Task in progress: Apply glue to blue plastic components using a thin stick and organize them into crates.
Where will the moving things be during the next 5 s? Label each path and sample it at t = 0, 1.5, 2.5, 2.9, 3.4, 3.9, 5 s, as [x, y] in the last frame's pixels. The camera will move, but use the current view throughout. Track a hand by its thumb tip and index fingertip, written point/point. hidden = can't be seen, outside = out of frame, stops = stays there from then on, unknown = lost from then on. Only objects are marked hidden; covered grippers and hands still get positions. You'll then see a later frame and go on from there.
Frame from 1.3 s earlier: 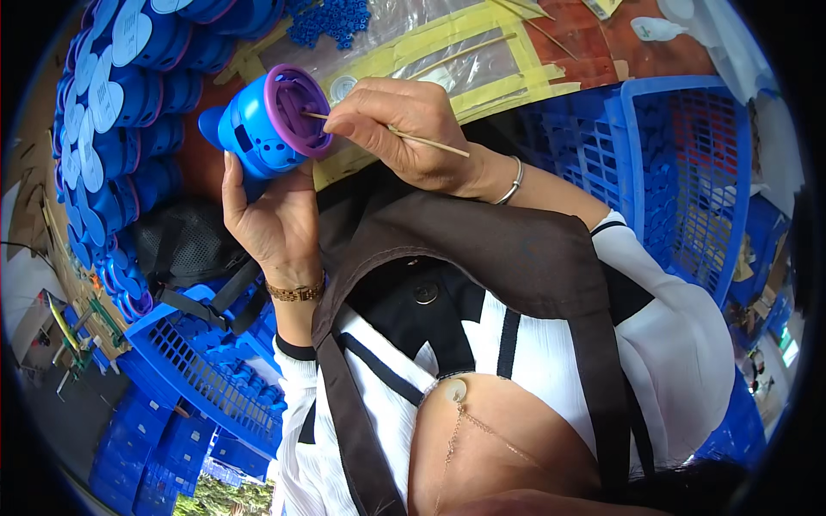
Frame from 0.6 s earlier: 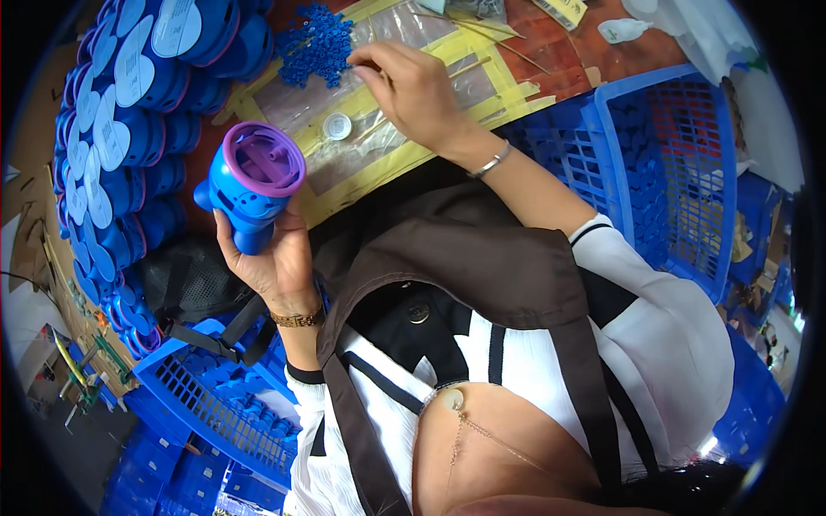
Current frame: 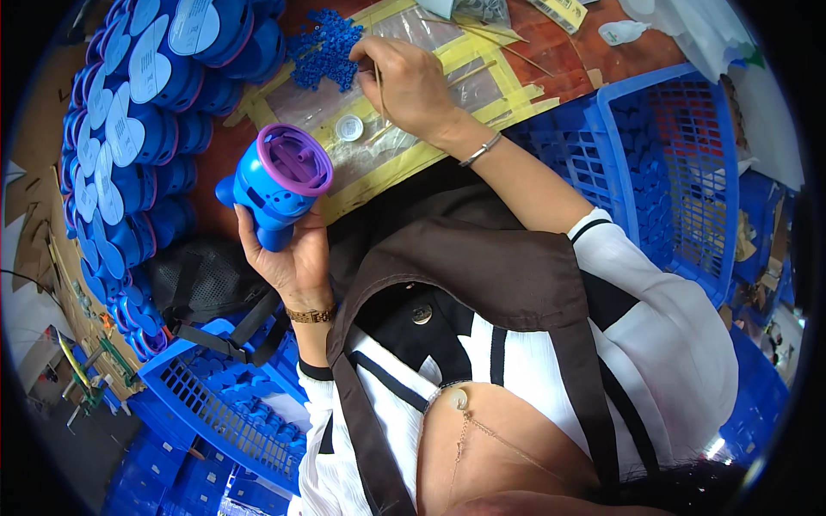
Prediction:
thin wooden glue stick: [378, 80] [358, 143] [388, 124] [431, 128] [418, 121] [394, 134] [402, 139]
blue plastic toy body with purple rim: [277, 183] [263, 183] [304, 190] [136, 307] [144, 316] [155, 304] [155, 304]
left hand: [237, 208]/[255, 170] [244, 225]/[249, 166] [312, 245]/[267, 233] [121, 307]/[120, 315] [132, 307]/[128, 307] [148, 329]/[151, 340] [161, 327]/[146, 330]
right hand: [368, 71]/[365, 57] [323, 158]/[324, 137] [336, 148]/[338, 117] [366, 117]/[367, 103] [362, 115]/[364, 106] [345, 126]/[343, 117] [345, 128]/[347, 119]

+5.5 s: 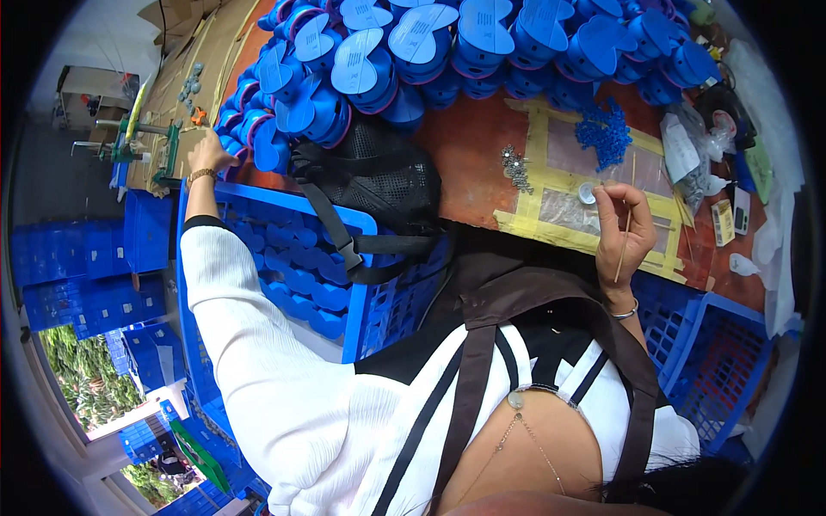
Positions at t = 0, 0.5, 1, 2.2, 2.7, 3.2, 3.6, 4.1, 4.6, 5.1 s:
thin wooden glue stick: [627, 230] [629, 235] [624, 221] [609, 237] [612, 189] [601, 176] [606, 209] [615, 212] [627, 222] [623, 228]
blue plastic toy body with purple rim: [228, 152] [193, 185] [422, 187] [531, 192] [514, 180] [527, 180] [540, 182] [543, 183] [547, 202] [542, 209]
left hand: [240, 161]/[214, 135] [167, 196]/[188, 173] [378, 175]/[426, 166] [529, 172]/[524, 173] [508, 160]/[507, 163] [526, 166]/[519, 165] [541, 180]/[524, 166] [553, 210]/[511, 150] [568, 241]/[503, 167] [561, 239]/[504, 165]
right hand: [603, 193]/[608, 189] [606, 201]/[608, 188] [621, 196]/[598, 197] [596, 223]/[587, 216] [601, 181]/[602, 168] [593, 170]/[597, 160] [586, 198]/[601, 189] [594, 202]/[614, 196] [604, 202]/[624, 202] [601, 213]/[621, 203]

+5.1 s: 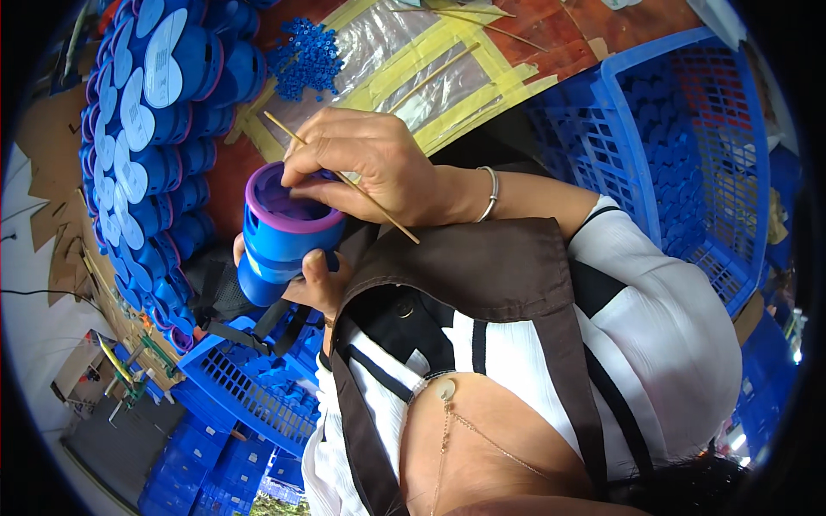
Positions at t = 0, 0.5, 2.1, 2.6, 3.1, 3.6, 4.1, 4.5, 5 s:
thin wooden glue stick: [342, 177] [356, 172] [365, 146] [340, 162] [316, 259] [306, 191] [398, 129] [383, 136] [374, 163]
blue plastic toy body with purple rim: [182, 339] [182, 339] [182, 339] [173, 344] [186, 390] [271, 251] [288, 207] [294, 201] [292, 198]
left hand: [309, 249]/[240, 230] [332, 248]/[237, 232] [184, 342]/[169, 357] [180, 334]/[167, 331] [193, 369]/[169, 357] [246, 232]/[250, 206] [256, 208]/[275, 188] [264, 201]/[283, 182] [257, 202]/[280, 179]
right hand: [303, 199]/[297, 178] [312, 194]/[310, 178] [322, 137]/[315, 134] [302, 151]/[294, 147] [293, 288]/[251, 256] [324, 268]/[259, 193] [359, 116]/[353, 137] [343, 132]/[359, 149] [341, 164]/[349, 179]

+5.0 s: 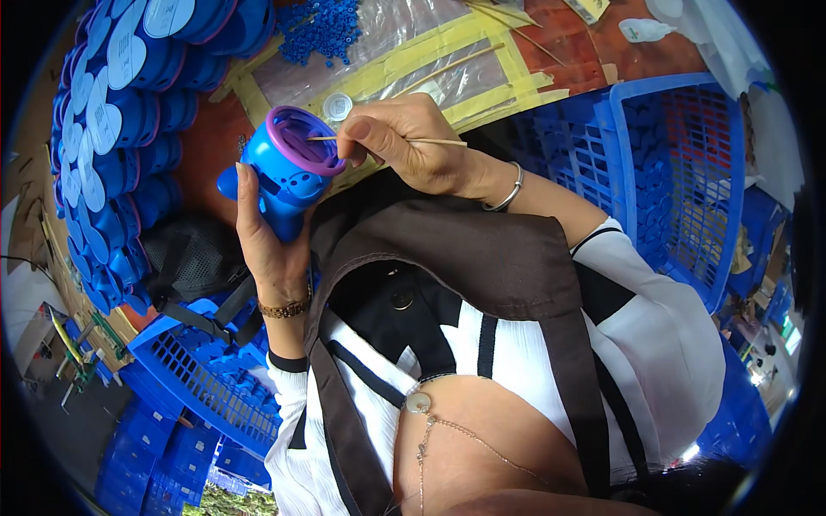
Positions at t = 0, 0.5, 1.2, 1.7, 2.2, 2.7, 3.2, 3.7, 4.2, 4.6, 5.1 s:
thin wooden glue stick: [387, 139] [385, 149] [365, 72] [388, 80] [375, 101] [366, 114] [371, 111] [359, 118] [360, 112] [368, 112] [373, 114]
blue plastic toy body with purple rim: [288, 165] [284, 164] [275, 164] [287, 156] [283, 155] [288, 155] [286, 160] [280, 162] [270, 176] [274, 182] [281, 188]
left hand: [240, 166]/[265, 146] [237, 166]/[265, 145] [229, 169]/[255, 147] [241, 162]/[266, 136] [233, 171]/[260, 137] [238, 179]/[258, 143] [239, 195]/[252, 151] [257, 207]/[235, 152] [266, 223]/[222, 162] [291, 231]/[211, 166] [299, 240]/[210, 171]
right hand: [357, 132]/[352, 154] [345, 161]/[342, 153] [350, 60]/[355, 50] [343, 99]/[351, 85] [329, 125]/[338, 101] [329, 135]/[333, 112] [327, 137]/[331, 120] [324, 135]/[325, 120] [322, 139]/[331, 118] [316, 141]/[332, 109] [309, 142]/[333, 111]

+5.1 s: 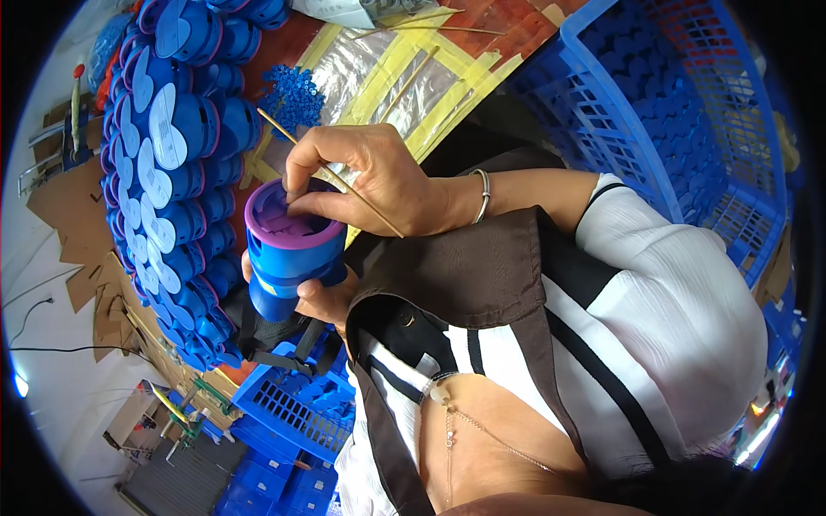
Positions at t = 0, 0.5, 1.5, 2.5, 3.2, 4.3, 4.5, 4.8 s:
thin wooden glue stick: [330, 173] [327, 183] [304, 227] [281, 250] [312, 176] [296, 181] [306, 172] [318, 177]
blue plastic toy body with purple rim: [292, 246] [294, 251] [300, 262] [272, 287] [223, 369] [232, 373] stops
blue plastic toy body with purple rim: hidden hidden hidden hidden hidden [210, 351] [208, 350] [203, 372]
left hand: [308, 279]/[248, 246] [321, 276]/[253, 259] [298, 240]/[270, 224] [297, 320]/[255, 286] [216, 364]/[221, 370] [223, 339]/[214, 340] [228, 341]/[223, 345] [203, 370]/[203, 383]
right hand: [296, 210]/[298, 185] [301, 207]/[296, 194] [332, 286]/[260, 223] [296, 313]/[232, 210] [299, 194]/[258, 161] [282, 186]/[245, 163] [288, 176]/[253, 149] [293, 179]/[259, 156]

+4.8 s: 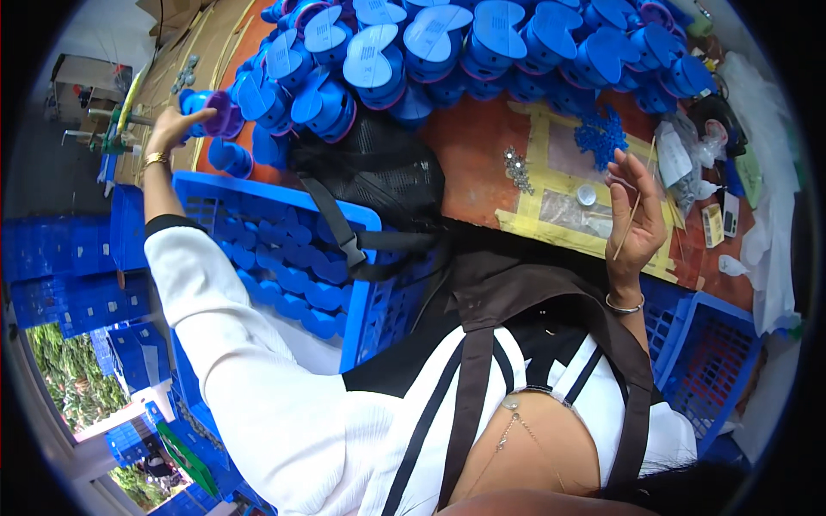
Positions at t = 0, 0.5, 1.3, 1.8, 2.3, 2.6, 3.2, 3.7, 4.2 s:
thin wooden glue stick: [634, 210] [635, 245] [611, 225] [624, 238] [613, 241] [615, 241] [603, 170] [628, 193] [627, 214]
blue plastic toy body with purple rim: [210, 114] [317, 197] [515, 203] [543, 199] [538, 195] [541, 194] [532, 188] [549, 194] [551, 189]
left hand: [218, 111]/[195, 120] [313, 212]/[283, 172] [511, 192]/[501, 184] [526, 166]/[530, 178] [520, 163]/[526, 172] [523, 161]/[528, 170] [512, 156]/[518, 165] [531, 168]/[536, 171] [532, 166]/[537, 165]
right hand: [619, 186]/[632, 156] [629, 208]/[620, 178] [610, 208]/[597, 208] [632, 226]/[600, 222] [610, 232]/[595, 224] [606, 232]/[598, 227] [595, 170]/[602, 162] [612, 188]/[620, 184] [612, 206]/[617, 199]

